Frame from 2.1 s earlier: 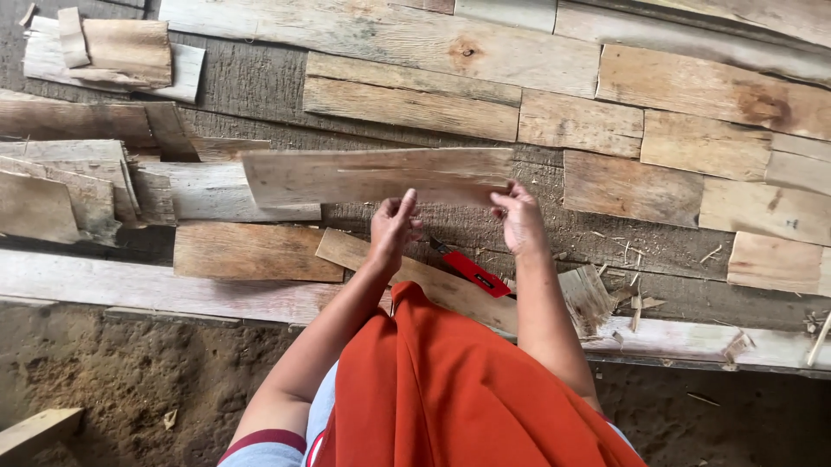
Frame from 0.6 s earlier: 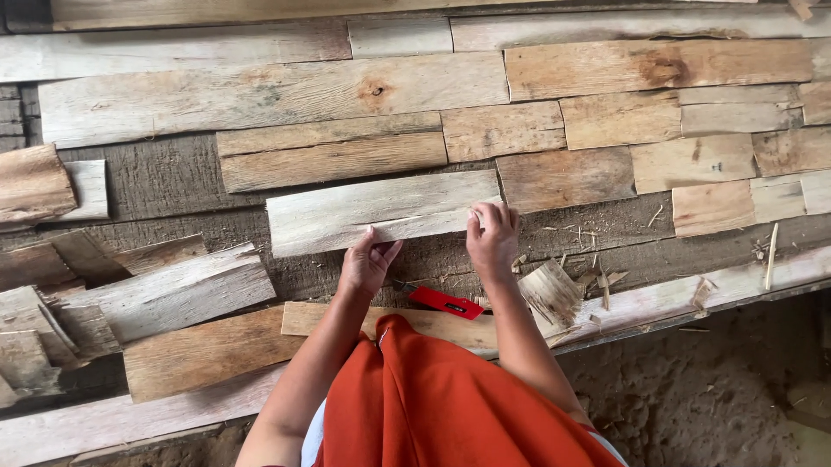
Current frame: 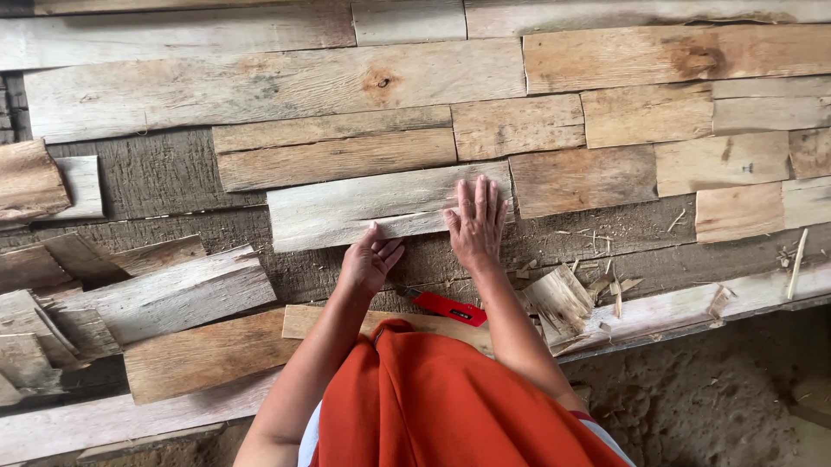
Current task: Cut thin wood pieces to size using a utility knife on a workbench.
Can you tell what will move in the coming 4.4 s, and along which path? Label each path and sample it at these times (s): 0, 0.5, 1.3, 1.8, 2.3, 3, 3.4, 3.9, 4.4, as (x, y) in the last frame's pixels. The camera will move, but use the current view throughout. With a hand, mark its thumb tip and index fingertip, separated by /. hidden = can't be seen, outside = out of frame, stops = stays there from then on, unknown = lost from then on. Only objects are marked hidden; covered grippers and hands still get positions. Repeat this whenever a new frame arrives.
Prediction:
cracked whitish veneer piece: (390, 205) (389, 201) (406, 179) (353, 196) (371, 207) (386, 207) stops
left hand: (375, 223)/(382, 231) (395, 226)/(401, 246) (404, 183)/(398, 174) (349, 227)/(336, 226) (368, 238)/(362, 238) (378, 237)/(374, 237) (452, 248)/(448, 222) (461, 236)/(468, 184) (464, 230)/(474, 176)
right hand: (447, 209)/(462, 179) (447, 207)/(462, 178) (463, 211)/(466, 202) (469, 214)/(491, 202) (495, 201)/(503, 179) (515, 196)/(513, 181) (530, 196)/(531, 172) (520, 189)/(524, 164) (519, 187)/(523, 162)

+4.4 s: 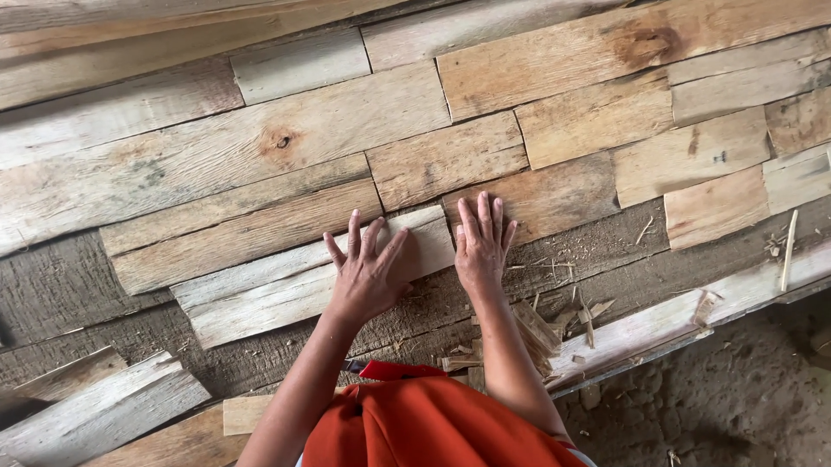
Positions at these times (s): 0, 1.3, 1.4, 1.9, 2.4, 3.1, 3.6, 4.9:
left hand: (404, 288)/(404, 229) (412, 277)/(417, 232) (412, 277)/(401, 232) (331, 264)/(289, 234) (314, 269)/(256, 249) (314, 277)/(262, 253) (261, 289)/(218, 273) (350, 268)/(320, 229)
right hand: (461, 228)/(461, 200) (426, 239)/(459, 203) (427, 239)/(458, 204) (427, 242)/(457, 204) (422, 242)/(455, 205) (421, 242)/(454, 208) (422, 242)/(456, 206) (377, 261)/(386, 220)

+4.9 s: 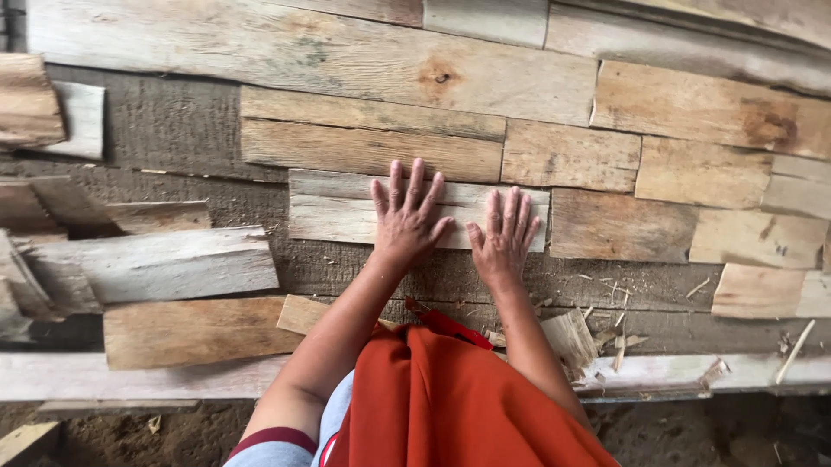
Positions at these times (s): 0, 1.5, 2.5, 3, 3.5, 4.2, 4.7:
left hand: (454, 219)/(442, 173) (374, 214)/(341, 173) (412, 236)/(396, 194) (426, 248)/(424, 211) (431, 251)/(424, 212) (384, 303)/(377, 290) (220, 315)/(200, 302)
right hand: (471, 223)/(497, 189) (402, 234)/(407, 198) (475, 224)/(496, 197) (477, 223)/(501, 196) (480, 223)/(502, 195) (385, 307)/(386, 296) (272, 302)/(259, 285)

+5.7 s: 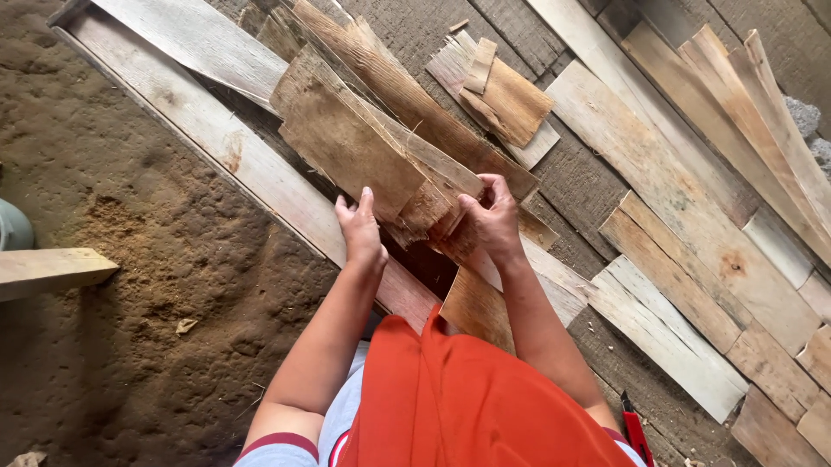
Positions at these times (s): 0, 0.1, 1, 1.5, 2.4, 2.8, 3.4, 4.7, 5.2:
orange-brown veneer piece: (478, 311) (478, 311) (475, 305) (506, 310) (485, 100) (491, 118) (490, 123) (477, 109) (471, 109)
stack of rough veneer pieces: (387, 162) (388, 157) (403, 156) (403, 156) (389, 165) (383, 165) (371, 157) (430, 293) (430, 293)
short tan veneer piece: (351, 153) (351, 147) (359, 151) (359, 151) (359, 164) (360, 161) (348, 167) (450, 298) (450, 298)
long white veneer strip: (227, 54) (227, 54) (227, 54) (227, 54) (227, 54) (227, 54) (227, 54) (299, 105) (338, 82)
bunch of long brown veneer pieces: (409, 104) (409, 104) (409, 104) (409, 104) (409, 104) (409, 104) (409, 104) (378, 90) (382, 49)
left hand: (368, 189)/(340, 199) (365, 187)/(345, 194) (451, 278)/(440, 260) (469, 276)/(473, 261) (395, 205)/(363, 201) (387, 198)/(371, 196) (384, 214)/(370, 205) (386, 163)/(354, 165) (384, 125)/(370, 125)
right hand: (458, 199)/(474, 177) (463, 199)/(479, 178) (496, 308)/(496, 293) (546, 316)/(543, 299) (480, 167)/(491, 149) (439, 170)/(460, 175) (425, 212)/(451, 181) (473, 173)/(514, 142) (469, 158)/(504, 130)

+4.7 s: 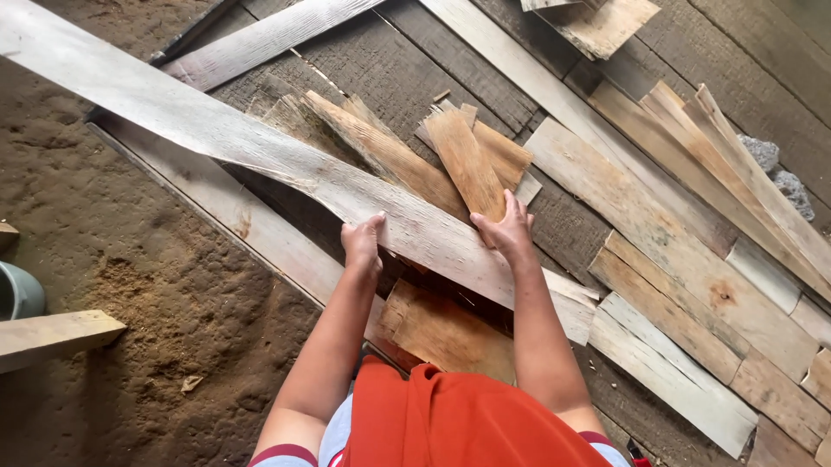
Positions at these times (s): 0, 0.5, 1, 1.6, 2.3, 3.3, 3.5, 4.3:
orange-brown veneer piece: (467, 163) (462, 162) (438, 125) (433, 132) stops
long white veneer strip: (305, 169) (340, 145) (354, 134) (398, 122) (432, 95) (322, 132) stops
bunch of long brown veneer pieces: (377, 149) (377, 107) (359, 78) (382, 147) stops
left hand: (386, 215)/(357, 218) (383, 183)/(370, 182) (360, 163)/(332, 151) (373, 123)/(354, 106) (404, 163)/(388, 126) (461, 349)/(476, 312) (456, 348)/(476, 309) (464, 337)/(464, 309)
right hand: (468, 222)/(503, 191) (462, 209)/(493, 181) (431, 185)/(445, 163) (466, 191)/(468, 195) (434, 133)/(439, 115) (485, 279)/(478, 275) (505, 304)/(503, 295) (559, 410)/(576, 392)

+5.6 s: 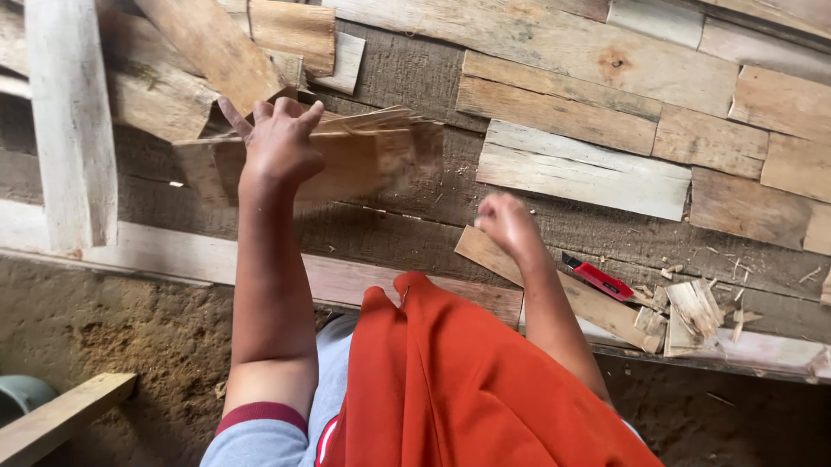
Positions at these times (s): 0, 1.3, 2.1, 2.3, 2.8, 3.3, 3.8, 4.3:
red utility knife: (600, 279) (600, 279) (600, 279) (619, 282) (599, 288) (552, 243) (463, 212) (486, 222)
stack of rough veneer pieces: (318, 149) (274, 143) stops
short tan veneer piece: (312, 166) (297, 178) (394, 208) (394, 208) (394, 208) (394, 208) (395, 204) (409, 213)
narrow tan veneer strip: (561, 289) (579, 256) (584, 237) (577, 234) (574, 231) (588, 237) stops
left hand: (314, 166)/(322, 109) (381, 203)/(379, 123) (478, 252)/(508, 216) (541, 275)/(560, 266) (550, 267)/(568, 239) (501, 241)/(520, 211) (378, 202)/(368, 178) (400, 221)/(404, 178)
right hand: (478, 229)/(479, 219) (468, 232)/(462, 221) (534, 253)/(530, 244) (580, 274)/(580, 264) (600, 297)/(607, 282) (550, 252)/(559, 248) (450, 228)/(465, 211) (466, 218)/(472, 212)

